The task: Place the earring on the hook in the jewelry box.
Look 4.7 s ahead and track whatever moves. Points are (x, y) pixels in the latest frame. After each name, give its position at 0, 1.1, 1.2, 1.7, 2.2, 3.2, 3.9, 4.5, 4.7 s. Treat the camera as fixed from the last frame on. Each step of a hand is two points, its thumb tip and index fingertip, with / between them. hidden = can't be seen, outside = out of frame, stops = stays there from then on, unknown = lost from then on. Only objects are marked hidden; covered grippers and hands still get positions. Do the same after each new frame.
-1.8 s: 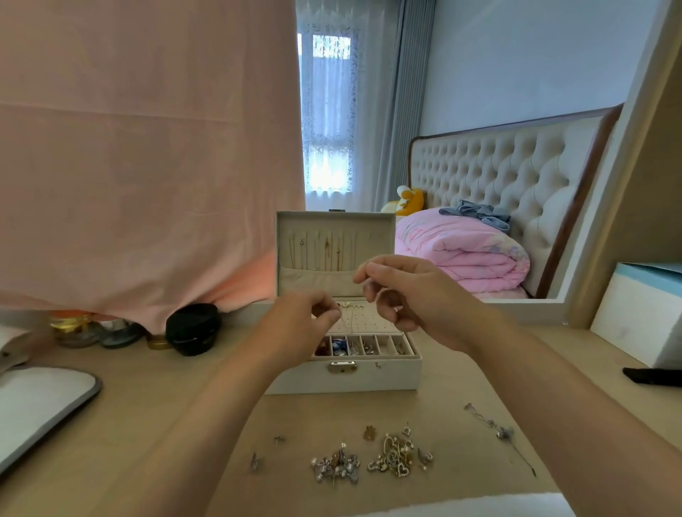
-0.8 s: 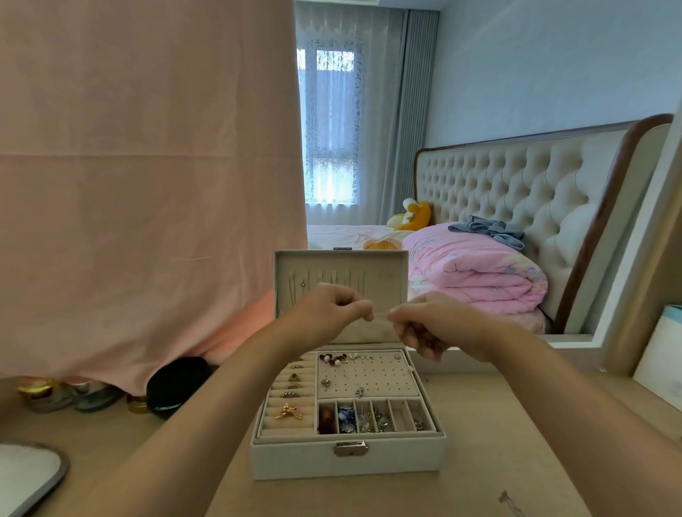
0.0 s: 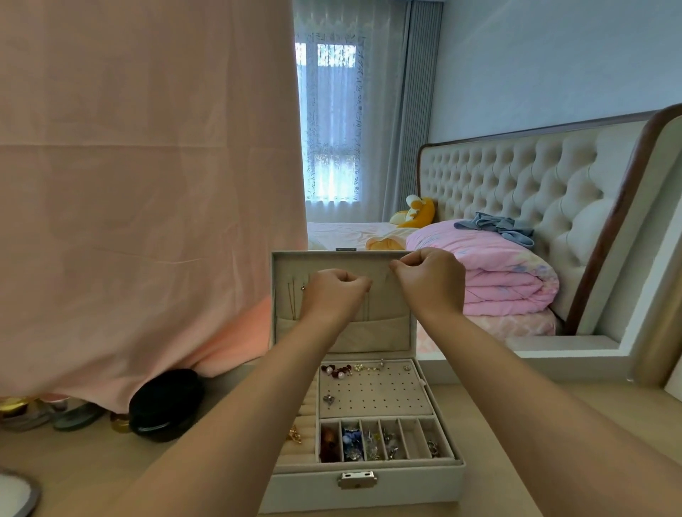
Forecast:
thin silver chain earring: (382, 272) (381, 308) (381, 314) (381, 312) (379, 311) (380, 301) (382, 312) stops
left hand: (368, 275)/(368, 290) (381, 318)/(386, 331) (378, 322)/(380, 327) (392, 318)/(397, 331) (377, 321)/(384, 312) (363, 330)/(364, 314) (425, 354)/(426, 335) outside outside
right hand: (396, 259)/(398, 264) (379, 304)/(375, 317) (388, 305)/(383, 310) (397, 313)/(385, 323) (376, 333)/(381, 348) (382, 318)/(374, 311) (436, 363)/(431, 362) outside outside

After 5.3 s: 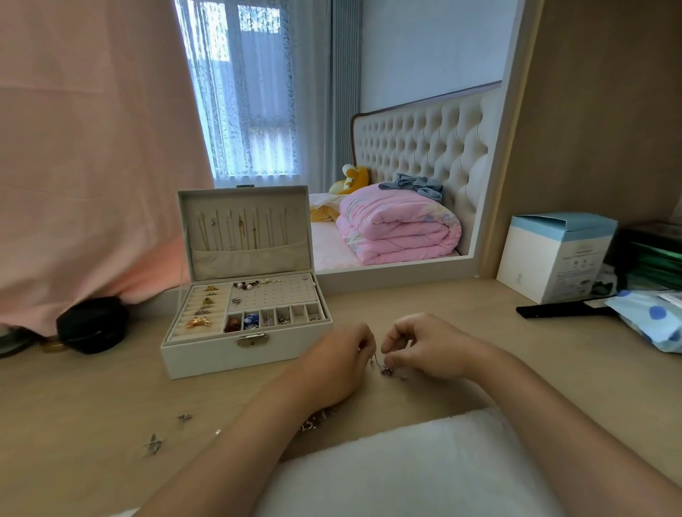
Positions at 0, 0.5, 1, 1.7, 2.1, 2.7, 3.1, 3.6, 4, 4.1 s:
silver chain earring with charm: (385, 369) (362, 373) (339, 356) (266, 281) (274, 285) (280, 270) (277, 275) (284, 274) (283, 247) (287, 241)
left hand: (370, 343)/(372, 350) (360, 317)/(363, 328) (330, 317)/(325, 330) (253, 241)/(261, 258) (251, 247)/(251, 262) (258, 278)/(257, 270) (253, 270)/(260, 258) (237, 231)/(246, 221) (274, 220)/(286, 227) (275, 219)/(286, 224)
right hand: (383, 361)/(382, 354) (368, 336)/(368, 344) (340, 316)/(342, 327) (268, 252)/(263, 255) (277, 258)/(275, 270) (292, 230)/(288, 252) (293, 241)/(288, 260) (298, 245)/(300, 255) (292, 251)/(271, 244) (289, 243)/(269, 237)

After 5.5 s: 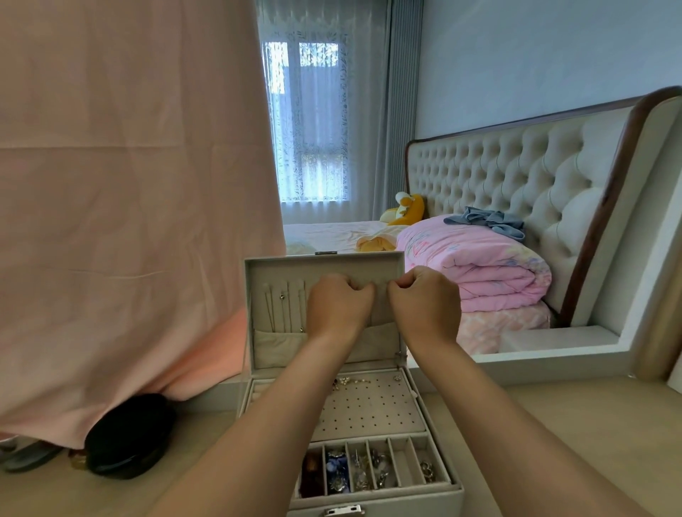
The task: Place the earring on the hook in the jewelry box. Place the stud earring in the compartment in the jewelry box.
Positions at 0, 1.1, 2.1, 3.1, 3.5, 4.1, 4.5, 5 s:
silver chain earring with charm: (384, 286) (389, 306) (371, 305) (382, 297) stops
left hand: (369, 284)/(359, 308) (406, 328)/(416, 328) (374, 346)/(371, 319) (368, 343)/(367, 313) (349, 389)/(344, 385) outside outside outside
right hand: (398, 281)/(393, 287) (389, 298)/(384, 300) (385, 297)/(373, 290) (378, 322)/(364, 319) (346, 388)/(342, 391) outside outside outside

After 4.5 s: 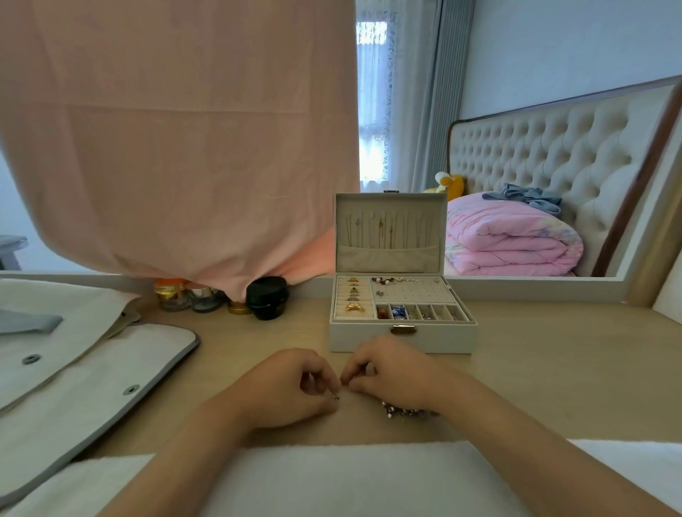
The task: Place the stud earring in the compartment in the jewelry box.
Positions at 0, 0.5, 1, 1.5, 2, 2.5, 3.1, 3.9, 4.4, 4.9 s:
small silver stud earring: (343, 385) (359, 358) (358, 351) (361, 348) (383, 307) (396, 262) (385, 290) stops
silver cross-shaped stud earring: (336, 398) (336, 398) (336, 398) (349, 385) (370, 307) (378, 265) (375, 255) (387, 252) (392, 250) (394, 280)
left hand: (340, 398)/(342, 388) (345, 359)/(356, 342) (351, 349)/(354, 342) (352, 384)/(359, 374) (371, 311)/(369, 307) (378, 265)/(382, 265) (378, 259)/(379, 256) (391, 255)/(387, 257) (390, 252)/(394, 249) (390, 290)/(391, 287)
right hand: (348, 383)/(338, 381) (353, 372)/(350, 354) (350, 363)/(343, 347) (356, 355)/(359, 349) (389, 310)/(381, 303) (397, 263)/(393, 259) (382, 288)/(386, 286) (387, 268)/(385, 255) (394, 254)/(393, 249) (395, 281)/(395, 279)

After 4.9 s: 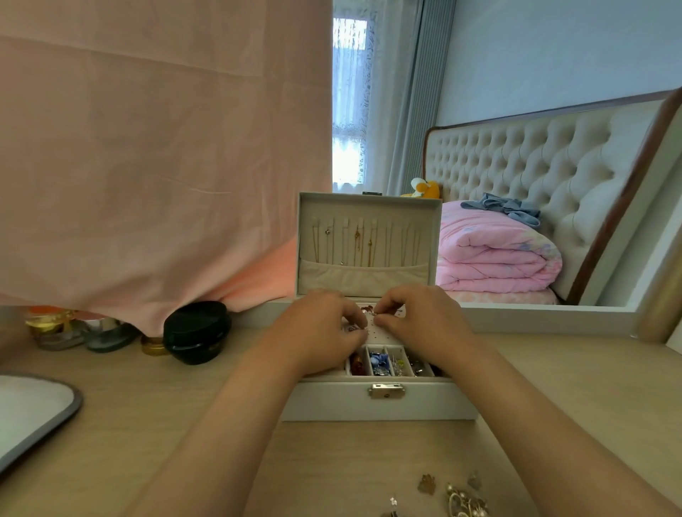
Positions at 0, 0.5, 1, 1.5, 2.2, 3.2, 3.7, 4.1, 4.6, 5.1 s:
silver cross-shaped stud earring: (374, 314) (365, 310) (351, 313) (353, 317) (358, 327) (359, 282) (362, 310) (358, 320) (362, 321) (364, 328)
left hand: (368, 328)/(369, 322) (364, 331)/(362, 306) (359, 326)/(354, 294) (358, 327)/(354, 303) (350, 312)/(359, 296) (361, 286)/(362, 288) (344, 300)/(354, 294) (351, 319)/(359, 311) (356, 320)/(363, 305) (366, 389)/(368, 391)
right hand: (374, 313)/(375, 311) (366, 304)/(369, 305) (350, 311)/(353, 309) (364, 312)/(349, 316) (358, 327)/(359, 325) (364, 287)/(359, 281) (362, 309)/(359, 308) (360, 316)/(361, 317) (374, 319)/(357, 320) (383, 406)/(369, 407)

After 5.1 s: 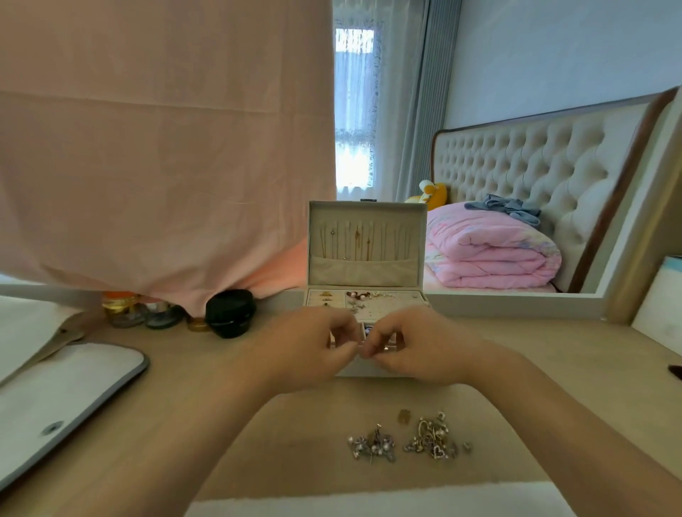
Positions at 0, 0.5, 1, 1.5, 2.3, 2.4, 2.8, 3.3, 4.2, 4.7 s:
silver heart pearl stud earring: hidden hidden (372, 426) (365, 395) (337, 385) (337, 383) (340, 381) (354, 291) (357, 280) (364, 274)
silver pearl stud earring: hidden hidden hidden hidden (354, 427) (353, 426) (356, 391) (378, 305) (362, 308) (362, 311)
silver heart stud earring: hidden (361, 449) (351, 425) (350, 427) (342, 428) stops
left hand: (358, 344)/(359, 346) (364, 443)/(366, 431) (349, 412)/(354, 417) (346, 417)/(350, 418) (337, 389)/(339, 380) (338, 386)/(338, 380) (338, 383)/(344, 379) (354, 291)/(354, 293) (358, 279)/(363, 277) (363, 268)/(367, 272)
right hand: (371, 358)/(361, 358) (378, 426)/(363, 425) (368, 414)/(371, 418) (362, 384)/(363, 392) (358, 411)/(346, 414) (355, 421)/(344, 418) (356, 385)/(357, 390) (378, 310)/(379, 304) (365, 303)/(357, 305) (367, 281)/(365, 269)

